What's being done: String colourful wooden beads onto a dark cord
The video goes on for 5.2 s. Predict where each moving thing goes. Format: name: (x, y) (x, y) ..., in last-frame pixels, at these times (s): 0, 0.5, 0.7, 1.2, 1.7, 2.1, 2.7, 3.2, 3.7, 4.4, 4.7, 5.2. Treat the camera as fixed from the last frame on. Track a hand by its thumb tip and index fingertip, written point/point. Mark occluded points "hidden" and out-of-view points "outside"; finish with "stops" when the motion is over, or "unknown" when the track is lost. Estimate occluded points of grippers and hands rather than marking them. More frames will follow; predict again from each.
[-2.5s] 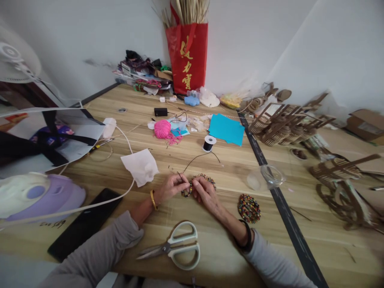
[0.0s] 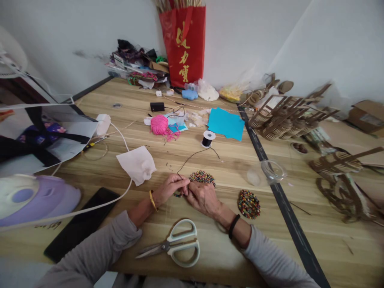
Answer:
left hand: (190, 181)/(185, 193) (189, 179)/(188, 189) (186, 176)/(184, 187) (190, 180)/(186, 192) (186, 176)/(186, 185) (188, 178)/(191, 186) (190, 187)/(186, 177) (194, 193)/(188, 184) (191, 190)/(187, 184) (190, 186)/(188, 183) stops
right hand: (189, 192)/(187, 194) (192, 190)/(192, 194) (192, 191)/(193, 196) (190, 193)/(189, 195) (191, 188)/(190, 190) (187, 192)/(191, 193) (190, 183)/(191, 186) (190, 185)/(193, 191) (190, 186)/(193, 187) stops

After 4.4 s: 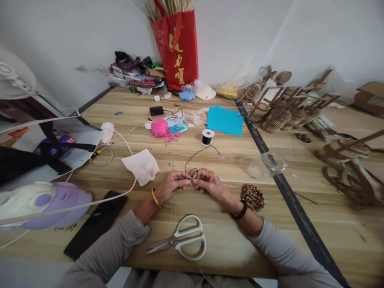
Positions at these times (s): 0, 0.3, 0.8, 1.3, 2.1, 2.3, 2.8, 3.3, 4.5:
colourful beaded bracelet: (183, 186) (182, 187) (181, 188) (178, 184) (176, 183) (175, 183) (175, 182) (175, 181) (182, 186)
white-handled scissors: (179, 240) (179, 240) (179, 240) (179, 240) (185, 237) (202, 217) (209, 194) (201, 190) (200, 190)
left hand: (192, 183)/(190, 181) (191, 183)/(190, 181) (191, 184)/(190, 181) (188, 178)/(186, 176) (186, 174)/(183, 173) (186, 173)/(183, 172) (184, 171)/(182, 170) (184, 171)/(181, 169) (190, 178)/(188, 176)
right hand: (192, 181)/(195, 184) (192, 181)/(194, 185) (192, 180)/(195, 184) (193, 193)/(196, 196) (198, 243)/(184, 236) (208, 227)/(191, 210) (216, 209)/(200, 193) (197, 199)/(195, 188) (196, 199)/(196, 182)

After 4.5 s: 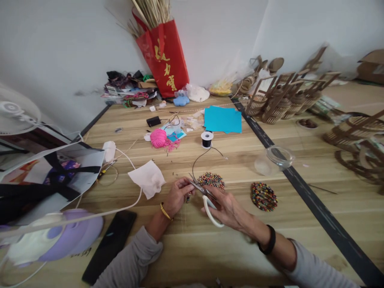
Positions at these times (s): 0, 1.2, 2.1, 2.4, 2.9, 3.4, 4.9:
right hand: (205, 208)/(201, 189) (206, 205)/(201, 189) (207, 211)/(201, 196) (207, 209)/(203, 195) (207, 210)/(203, 195) (207, 211)/(202, 198) (211, 202)/(206, 188)

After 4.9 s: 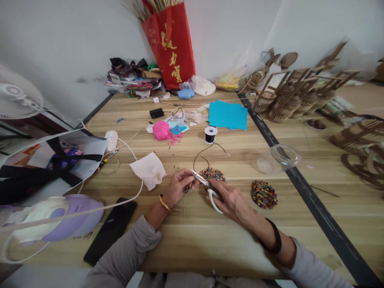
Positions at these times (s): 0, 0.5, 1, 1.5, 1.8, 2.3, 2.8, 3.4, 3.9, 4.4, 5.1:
colourful beaded bracelet: (188, 187) (188, 189) (189, 190) (189, 190) (189, 190) (181, 178) (171, 171) (194, 179) (200, 187) (204, 188) (240, 206)
white-handled scissors: (209, 188) (210, 187) (211, 187) (210, 186) (208, 186) (194, 173) (192, 176) (182, 194) stops
left hand: (195, 178)/(194, 177) (196, 180)/(195, 178) (197, 180)/(197, 180) (198, 181)/(197, 180) (197, 179)/(197, 180) (184, 169)/(184, 170) (172, 167)/(172, 168) (194, 177)/(193, 175) (199, 183)/(200, 179) (201, 186)/(202, 187) (208, 203)/(213, 203)
right hand: (211, 196)/(207, 182) (212, 195)/(208, 179) (212, 194)/(208, 177) (212, 194)/(208, 178) (211, 192)/(206, 177) (197, 178)/(194, 173) (196, 181)/(195, 176) (193, 200)/(193, 197) (205, 190)/(206, 188) (209, 186)/(208, 183) (242, 206)/(240, 207)

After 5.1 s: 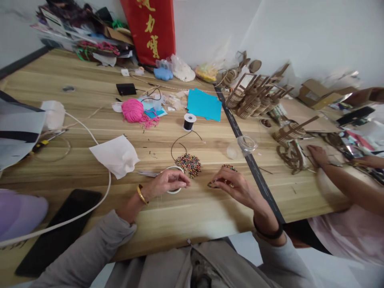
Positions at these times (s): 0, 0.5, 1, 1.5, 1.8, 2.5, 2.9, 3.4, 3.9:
colourful beaded bracelet: (215, 185) (231, 172) stops
white-handled scissors: (164, 177) (164, 177) (164, 177) (161, 178) (159, 178) (177, 211) (182, 212) stops
dark cord: (178, 139) (178, 139) (178, 139) (178, 139) (178, 139) (178, 139) (178, 139) (182, 137) (193, 131)
left hand: (187, 185)/(191, 185) (188, 185)/(190, 185) (182, 171)/(183, 174) (170, 159)/(169, 162) (164, 154)/(163, 157) (164, 153)/(164, 157) (176, 159)/(177, 159) (177, 146)/(178, 146) (182, 130)/(182, 126)
right hand: (216, 184)/(214, 186) (234, 168)/(234, 168) (205, 164)/(205, 165) (178, 184)/(178, 178) (174, 184)/(173, 177) (193, 214)/(190, 206) (190, 179)/(191, 178) (187, 148)/(186, 148) (197, 147)/(197, 152)

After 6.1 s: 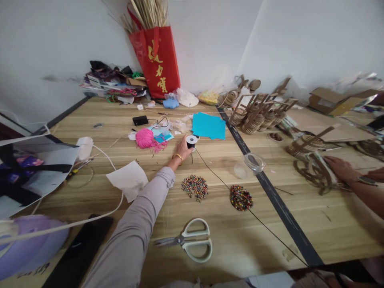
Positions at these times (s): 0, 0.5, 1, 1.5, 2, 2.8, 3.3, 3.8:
dark cord: hidden hidden hidden (215, 211) (216, 197) (214, 206) (217, 226) (215, 231)
left hand: (193, 149)/(189, 135) (192, 146)/(187, 135) (230, 221)/(239, 210) (219, 238)/(228, 257) (183, 203)/(194, 209) (168, 184)/(175, 187) (180, 190)/(189, 195) (189, 203)/(190, 198)

